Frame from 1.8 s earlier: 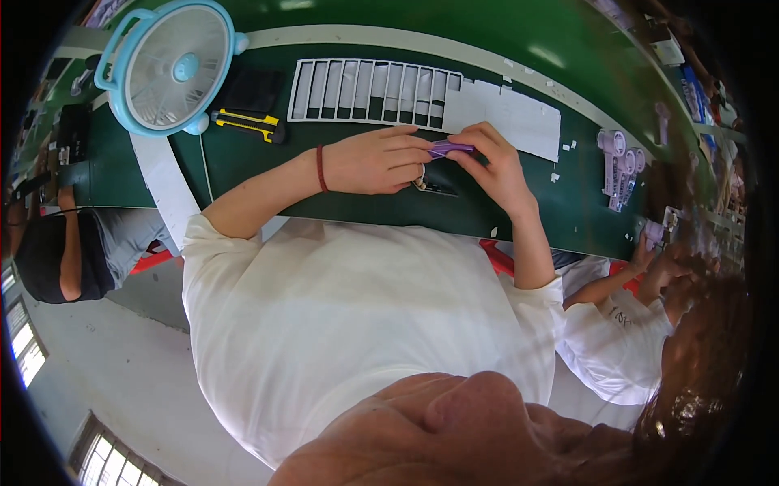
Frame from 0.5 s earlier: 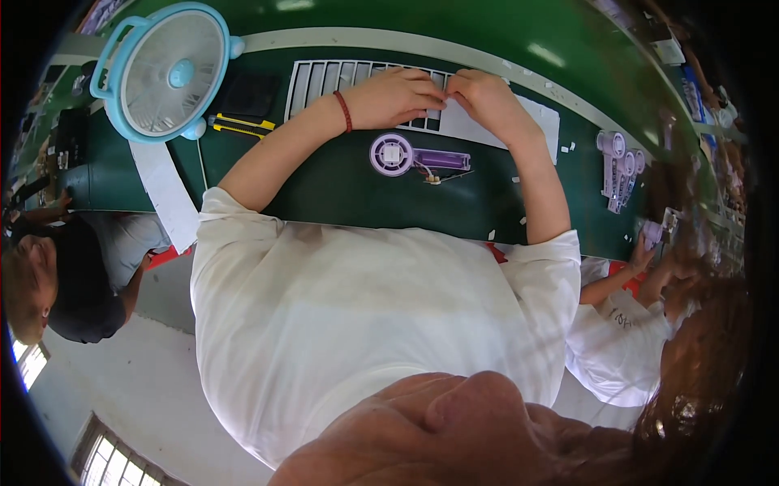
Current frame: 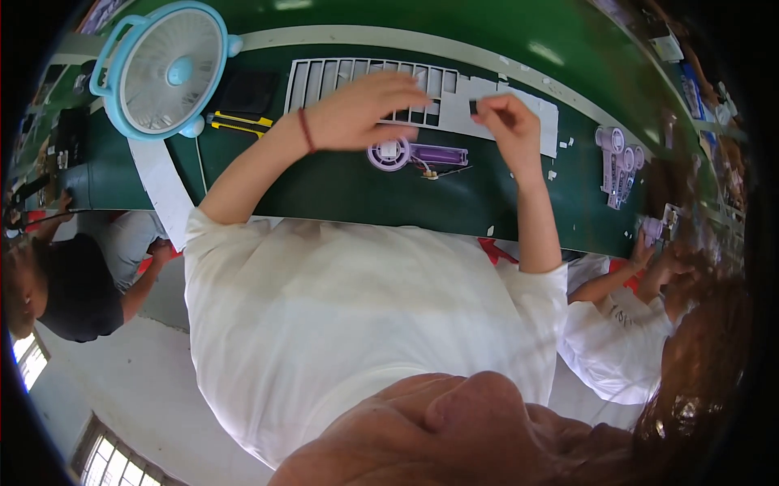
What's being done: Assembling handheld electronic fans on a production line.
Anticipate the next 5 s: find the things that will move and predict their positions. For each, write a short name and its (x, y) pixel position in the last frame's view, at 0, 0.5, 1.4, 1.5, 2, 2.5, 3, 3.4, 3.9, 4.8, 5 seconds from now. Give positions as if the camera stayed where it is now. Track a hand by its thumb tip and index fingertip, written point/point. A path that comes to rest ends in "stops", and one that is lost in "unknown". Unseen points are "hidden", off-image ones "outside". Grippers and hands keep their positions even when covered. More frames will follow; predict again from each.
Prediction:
purple handheld fan housing: (414, 153) (430, 151) (425, 154) (425, 155) (430, 150) (422, 156) (420, 158) (423, 160) (407, 156) (573, 137) (593, 150)
small black foam pad: (473, 107) (465, 142) hidden hidden hidden hidden hidden hidden hidden hidden hidden
left hand: (406, 141)/(428, 110) (409, 180)/(435, 163) (410, 182)/(429, 172) (409, 182)/(426, 172) (412, 165)/(416, 155) (406, 165)/(410, 159) (410, 167)/(420, 149) (404, 167)/(422, 157) (420, 179)/(437, 105) (415, 168)/(426, 104) (415, 94)/(427, 54)
right hand: (477, 110)/(476, 106) (464, 151)/(467, 146) (468, 154)/(466, 147) (468, 153)/(465, 145) (451, 176)/(455, 154) (459, 182)/(462, 161) (446, 177)/(447, 156) (426, 186)/(437, 148) (411, 182)/(408, 137) (560, 125)/(588, 115) (583, 134)/(609, 127)

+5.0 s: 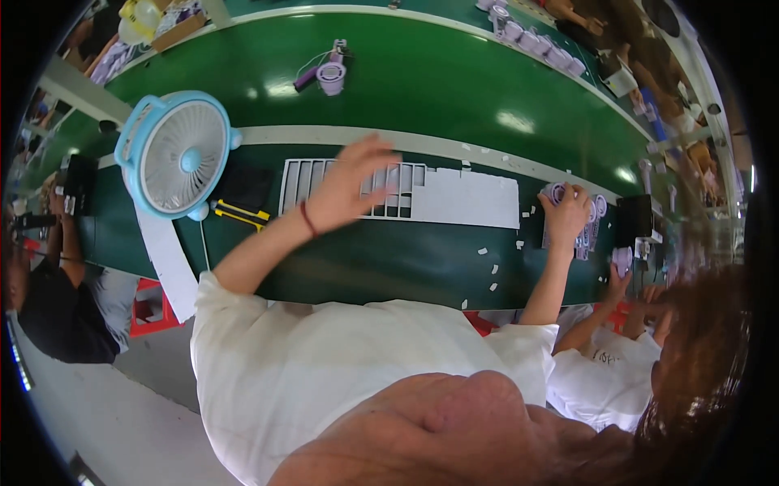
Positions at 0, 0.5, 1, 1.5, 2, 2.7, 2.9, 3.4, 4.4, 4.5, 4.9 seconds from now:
purple handheld fan housing: (332, 70) (341, 68) (386, 142) (382, 151) stops
white paper scraps: (494, 269) (494, 269) (494, 269) (494, 269) (494, 269) (497, 266) (499, 265) (452, 277) hidden hidden hidden
left hand: (387, 189)/(395, 153) (349, 87)/(334, 60) (369, 172)/(366, 131) (366, 183)/(365, 143) stops
right hand: (543, 197)/(565, 183) (518, 206)/(523, 193) (503, 210)/(503, 197) (495, 157)/(493, 150) (520, 214)/(520, 207) (510, 257)/(518, 243) (499, 263)/(508, 246) (449, 284)/(451, 273) (443, 293)/(448, 292) (447, 292)/(453, 292) (459, 291)/(470, 299)

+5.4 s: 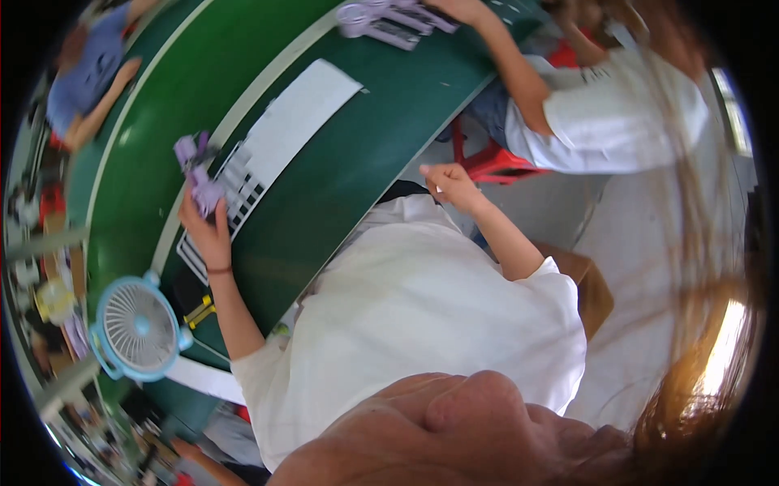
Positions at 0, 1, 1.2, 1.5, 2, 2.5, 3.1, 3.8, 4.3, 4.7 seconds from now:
purple handheld fan housing: (198, 177) (188, 176) (197, 168) (200, 172) (190, 175) (252, 222) (292, 211) (282, 217) stops
left hand: (222, 200)/(189, 185) (206, 200)/(175, 187) (216, 193)/(187, 178) (224, 192)/(191, 176) (212, 196)/(184, 176) (247, 268)/(240, 204) (305, 237)/(299, 222) (272, 218)/(266, 199) (277, 198)/(272, 182) (280, 214)/(264, 184)
right hand: (424, 169)/(440, 190) (562, 271)/(562, 276) (547, 217)/(550, 220) (519, 181)/(524, 180) (436, 192)/(443, 201) (276, 184)/(260, 176) (320, 189)/(290, 187) (281, 164)/(270, 163) (270, 162)/(263, 159) (273, 138)/(273, 136)

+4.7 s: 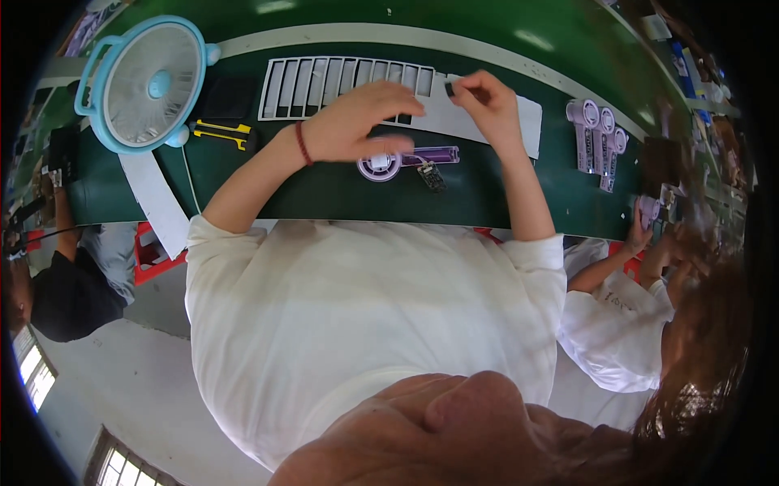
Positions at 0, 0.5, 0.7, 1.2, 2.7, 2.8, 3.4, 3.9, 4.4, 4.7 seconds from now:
purple handheld fan housing: (405, 158) (419, 149) (418, 149) (418, 149) (420, 157) (419, 155) (419, 156) (401, 160) (457, 129) (567, 121)
small black foam pad: (449, 89) (455, 138) hidden hidden hidden hidden hidden hidden hidden hidden
left hand: (405, 154)/(420, 119) (406, 177)/(418, 172) (405, 179)/(416, 172) (407, 178)/(417, 170) (398, 167)/(403, 163) (397, 168)/(405, 160) (403, 164)/(421, 157) (397, 177)/(426, 108) unknown
right hand: (453, 94)/(454, 91) (453, 148)/(457, 144) (448, 144)/(450, 139) (463, 155)/(456, 144) (448, 180)/(447, 156) (447, 180)/(445, 155) (447, 178)/(453, 150) (404, 187)/(404, 142) (440, 143)/(460, 103) (550, 111)/(581, 98)

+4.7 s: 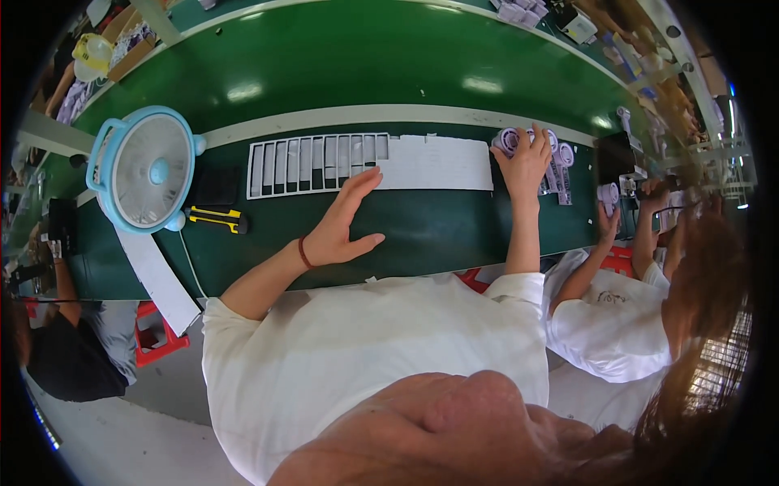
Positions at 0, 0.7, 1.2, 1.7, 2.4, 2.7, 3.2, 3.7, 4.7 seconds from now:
purple handheld fan housing: (530, 156) (530, 156) (530, 156) (531, 140) (550, 157) stops
purple handheld fan housing: (511, 153) (513, 154) (513, 154) (511, 152) (538, 158) stops
purple handheld fan housing: hidden outside outside outside outside outside outside outside (263, 83)
purple handheld fan housing: (564, 170) (564, 170) (562, 161) (581, 157) (581, 157) (581, 157) (581, 157) hidden hidden
left hand: (377, 238)/(382, 179) (375, 238)/(384, 186) (372, 237)/(381, 185) (373, 237)/(381, 186) (377, 235)/(387, 187) (448, 236)/(453, 224) (477, 239)/(485, 232) (458, 347)/(458, 340) (272, 80)/(254, 57)
right hand: (495, 149)/(518, 127) (490, 144)/(535, 121) (560, 171)/(571, 161) (494, 149)/(526, 122) (512, 138)/(542, 117) (401, 77)/(412, 51) (392, 80)/(390, 73) (441, 2)/(441, 2) (378, 411)/(356, 411)

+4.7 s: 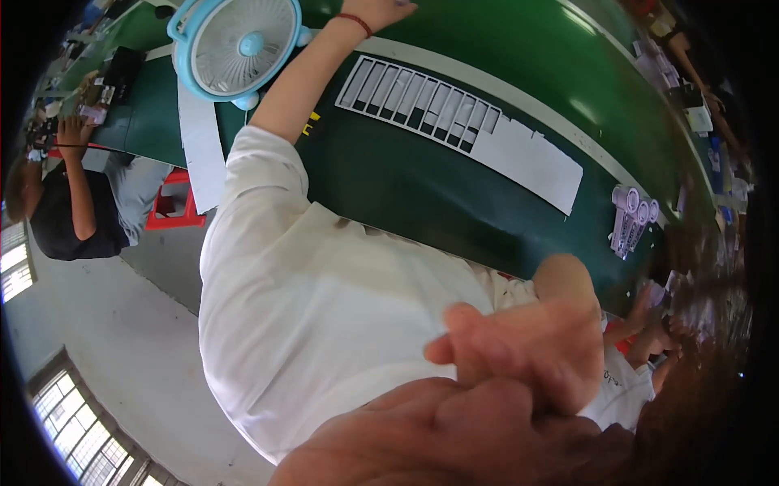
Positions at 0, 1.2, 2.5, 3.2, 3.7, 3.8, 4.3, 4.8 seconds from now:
purple handheld fan housing: (400, 4) (448, 179) (445, 187) (445, 187) (469, 186) (468, 188) (461, 187) (462, 186)
small black foam pad: hidden hidden hidden (498, 139) (502, 178) (499, 188) hidden hidden
left hand: (407, 6)/outside (418, 199)/(453, 178) (461, 167)/(472, 151) (466, 170)/(471, 151) (441, 214)/(465, 202) stops
right hand: (393, 390)/(380, 387) (459, 258)/(454, 234) (491, 146)/(487, 138) (498, 138)/(500, 136) (507, 178)/(509, 176) (504, 186)/(508, 185) (490, 193)/(492, 187) (496, 200)/(493, 192)

